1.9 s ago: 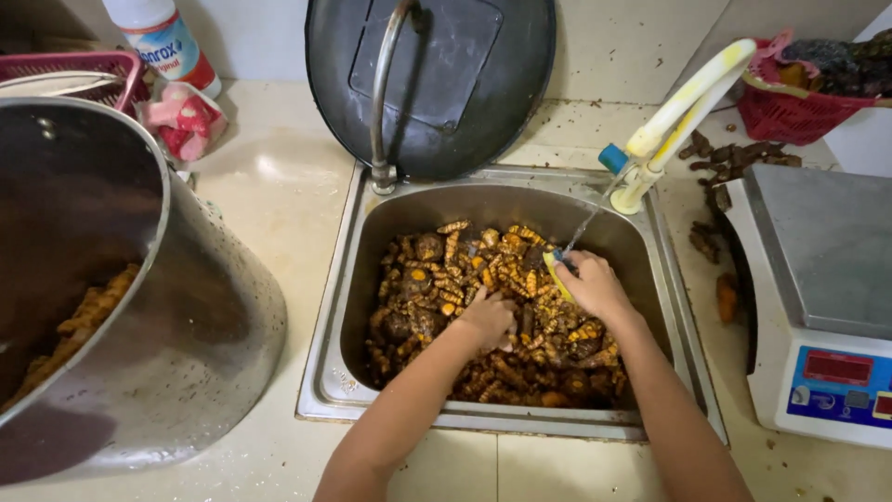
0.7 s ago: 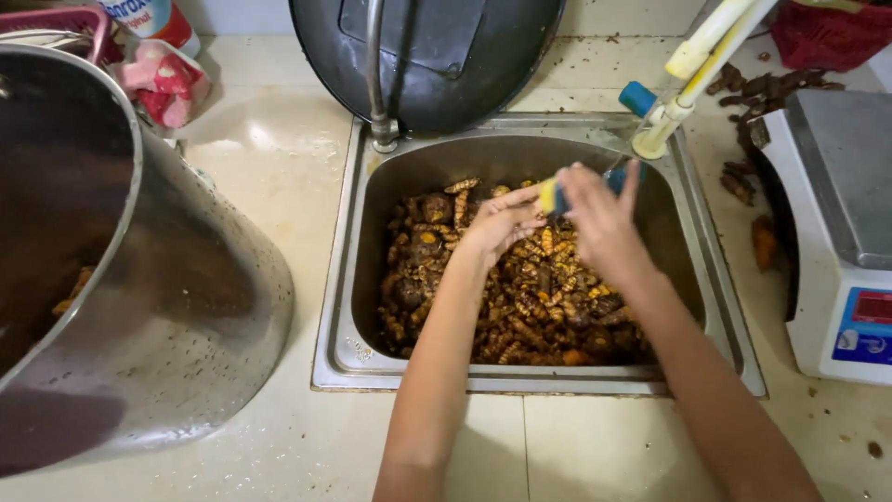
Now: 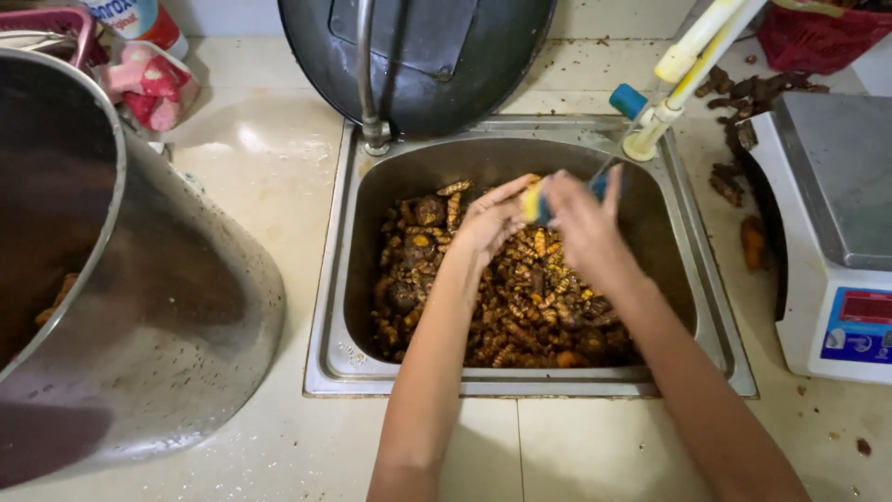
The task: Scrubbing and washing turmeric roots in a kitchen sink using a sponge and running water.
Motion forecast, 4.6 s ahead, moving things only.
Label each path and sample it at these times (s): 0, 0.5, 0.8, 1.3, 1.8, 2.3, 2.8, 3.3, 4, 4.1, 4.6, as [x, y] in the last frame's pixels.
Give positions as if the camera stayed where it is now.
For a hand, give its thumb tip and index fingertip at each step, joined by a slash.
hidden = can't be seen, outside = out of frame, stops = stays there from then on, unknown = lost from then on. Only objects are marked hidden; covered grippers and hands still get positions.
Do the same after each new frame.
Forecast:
blue scrub brush with yellow head: [541, 204] [568, 190] [551, 217] [556, 207] [554, 209] [573, 203] [582, 199] [557, 230] [563, 224] [554, 227] [559, 242]
short ridged turmeric root: [531, 183] [544, 194] [531, 181] [535, 184] [525, 175] [553, 200] [562, 204] [536, 191] [542, 200] stops
left hand: [527, 203]/[527, 178] [540, 203]/[538, 184] [532, 188]/[528, 170] [537, 193]/[528, 175] [516, 180]/[510, 157] [557, 211]/[548, 185] [567, 219]/[561, 193] [535, 201]/[532, 172] [539, 215]/[536, 194] [535, 213]/[535, 193] [543, 203]/[537, 181]
right hand: [556, 217]/[544, 182] [567, 201]/[581, 158] [547, 226]/[555, 186] [546, 212]/[562, 174] [550, 217]/[559, 180] [575, 196]/[576, 166] [577, 197]/[588, 168] [547, 230]/[560, 194] [554, 228]/[564, 192] [541, 234]/[551, 195] [554, 233]/[564, 202]

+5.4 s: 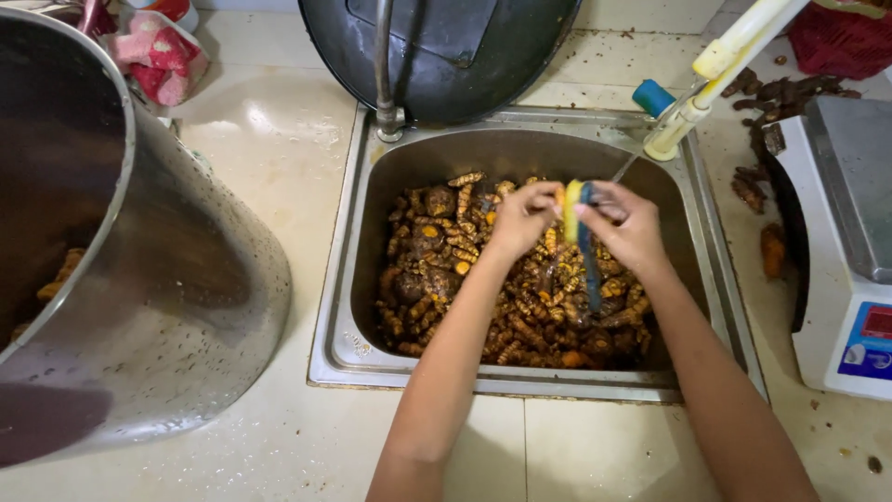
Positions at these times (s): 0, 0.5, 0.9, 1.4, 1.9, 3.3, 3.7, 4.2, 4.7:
blue scrub brush with yellow head: [581, 226] [596, 197] [568, 198] [562, 197] [542, 222] [603, 188] [608, 204] [555, 220] [574, 204]
short ridged turmeric root: [560, 198] [553, 191] hidden hidden hidden [551, 189] [558, 185] [550, 190] [542, 195]
left hand: [558, 214]/[561, 185] [557, 202]/[549, 185] [547, 204]/[545, 190] [536, 208]/[536, 196] [529, 205]/[525, 205] [543, 193]/[552, 177] [551, 190]/[558, 174] [539, 203]/[549, 191] [538, 193]/[546, 180]
right hand: [570, 211]/[582, 183] [590, 200]/[607, 159] [578, 214]/[557, 181] [560, 220]/[541, 192] [536, 241]/[536, 205] [584, 204]/[614, 164] [619, 177]/[632, 154] [549, 237]/[549, 193] [564, 217]/[574, 172]

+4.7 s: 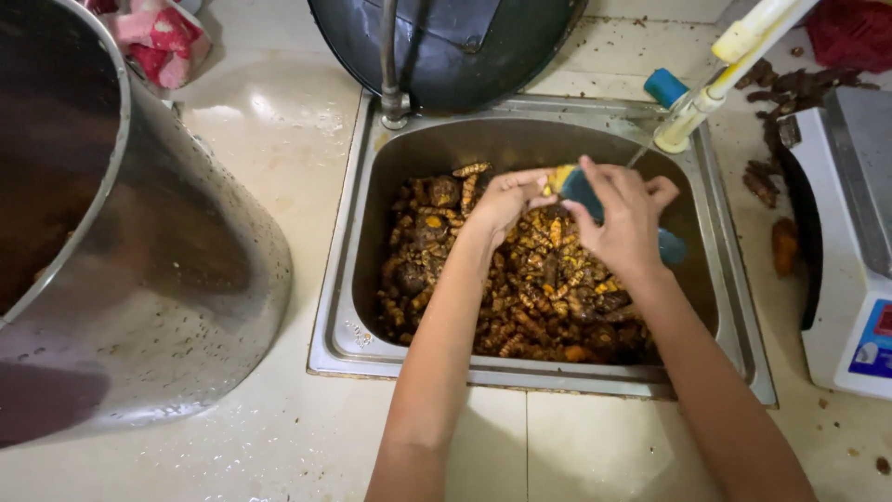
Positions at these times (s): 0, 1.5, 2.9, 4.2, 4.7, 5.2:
blue scrub brush with yellow head: [583, 192] [630, 196] [632, 180] [621, 181] [621, 175] [641, 210]
short ridged turmeric root: [549, 184] [582, 177] [595, 176] [587, 173] [586, 172] [605, 173]
left hand: [545, 183]/[554, 169] [572, 181]/[580, 166] [585, 187]/[593, 162] [580, 168]/[582, 160] [576, 173]/[582, 168] [593, 176]/[602, 161]
right hand: [572, 207]/[583, 160] [618, 179]/[649, 151] [614, 179]/[644, 142] [600, 189]/[627, 148] [599, 179]/[629, 140] [648, 162]/[680, 152]

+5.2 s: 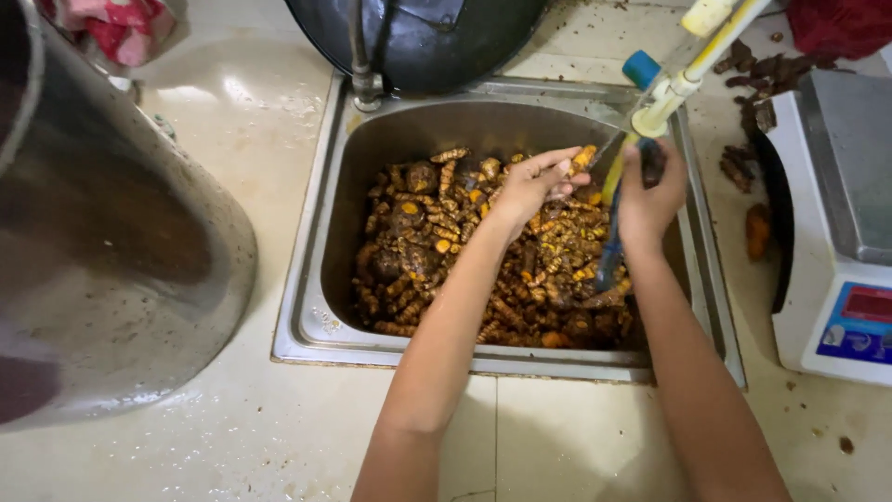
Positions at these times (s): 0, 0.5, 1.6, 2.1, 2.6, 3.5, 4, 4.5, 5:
blue scrub brush with yellow head: [617, 198] [606, 217] [603, 217] [578, 210] [591, 184] [579, 189] [582, 181] [579, 175] [566, 171]
long orange turmeric root: hidden hidden hidden hidden hidden [546, 205] [559, 158] [553, 159] [539, 154]
left hand: [569, 163]/[579, 148] [570, 155]/[577, 150] [555, 146]/[559, 164] [356, 83]/[346, 59] [42, 98]/[41, 97] [552, 163]/[543, 167] [554, 184]/[544, 158] [553, 179]/[549, 148] [533, 170]/[537, 142]
right hand: [624, 148]/[656, 138] [589, 148]/[595, 144] [588, 160]/[596, 152] [557, 178]/[581, 136] [590, 156]/[618, 142] [559, 191]/[576, 148] [575, 181]/[587, 141] [564, 195]/[579, 143] [555, 192]/[561, 148]

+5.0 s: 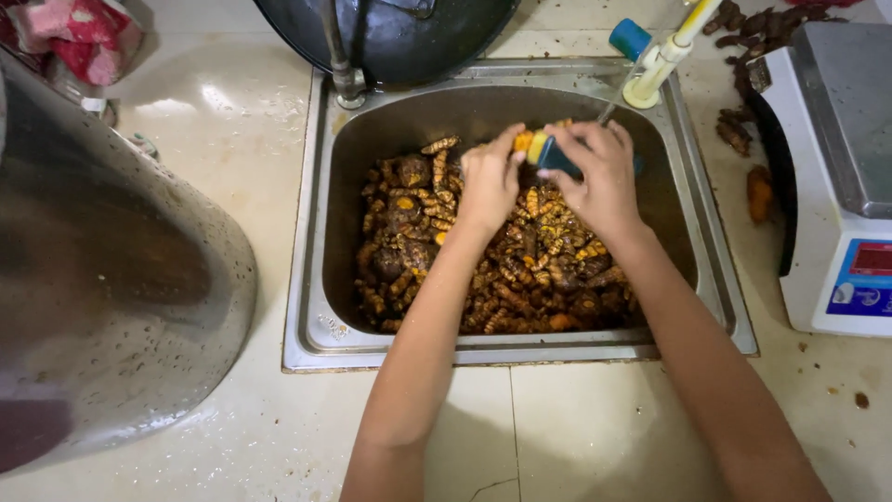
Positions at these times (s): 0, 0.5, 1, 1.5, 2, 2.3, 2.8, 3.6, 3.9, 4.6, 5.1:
blue scrub brush with yellow head: [556, 156] [586, 136] [580, 147] [566, 152] [571, 139] [575, 141] [619, 124] [608, 127] [620, 126] [581, 142] [586, 140]
long orange turmeric root: [527, 141] [543, 139] [539, 134] [536, 161] [529, 142] [534, 138] [552, 122] [540, 143] [536, 148] [529, 146] [527, 143]
left hand: [522, 158]/[524, 129] [531, 160]/[535, 131] [525, 152]/[529, 125] [540, 171]/[540, 153] [535, 156]/[531, 134] [536, 152]/[534, 125] [531, 146]/[531, 116] [530, 165]/[534, 138] [528, 167]/[534, 136] [512, 140]/[516, 149] [518, 142]/[525, 132]
right hand: [547, 178]/[549, 133] [561, 148]/[588, 114] [555, 146]/[587, 114] [570, 131]/[601, 112] [539, 164]/[568, 115] [576, 146]/[568, 117] [612, 126]/[592, 110] [576, 141]/[556, 129] [597, 128]/[573, 120] [558, 156]/[533, 137] [570, 151]/[545, 141]

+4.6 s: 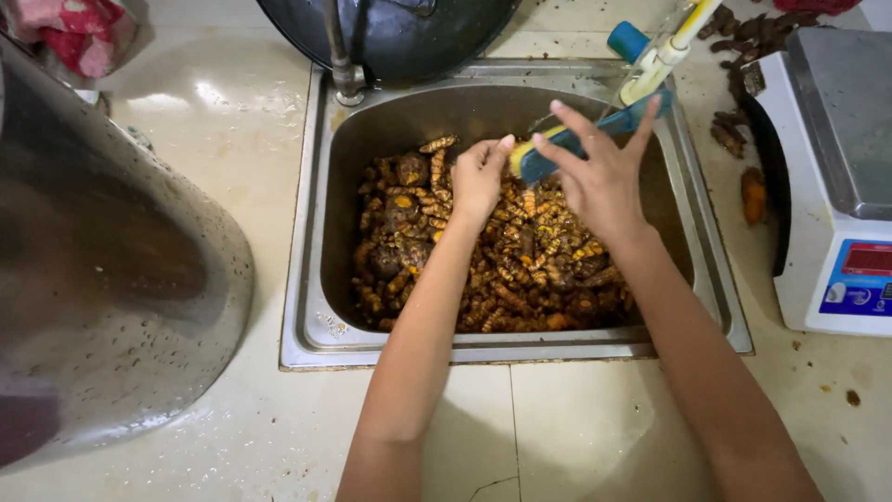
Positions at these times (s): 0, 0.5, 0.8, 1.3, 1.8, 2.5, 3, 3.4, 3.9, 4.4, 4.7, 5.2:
blue scrub brush with yellow head: [578, 141] [584, 139] [584, 134] [585, 133] [579, 133] [593, 129] [592, 133] [591, 141] [589, 151] [577, 153] [601, 144] [600, 147]
long orange turmeric root: [527, 145] [525, 142] [533, 133] [521, 135] [526, 144] [547, 134] [556, 128] [533, 150] [522, 156] [517, 161] [533, 154] [552, 141]
left hand: [510, 139]/[514, 148] [516, 141]/[522, 132] [510, 137]/[516, 127] [492, 132]/[492, 123] [520, 139]/[518, 133] [529, 145]/[536, 132] [539, 161]/[546, 144] [525, 146]/[535, 138] [503, 147]/[521, 149] [514, 143]/[538, 140] [513, 153]/[537, 149] [524, 142]/[553, 131]
right hand: [555, 155]/[532, 135] [568, 150]/[543, 140] [569, 153]/[547, 132] [576, 146]/[550, 131] [575, 148]/[546, 137] [587, 144]/[558, 124] [590, 153]/[563, 113] [583, 162]/[552, 151] [592, 169]/[570, 140] [557, 177]/[532, 150] [594, 162]/[573, 129] [593, 166]/[569, 140]

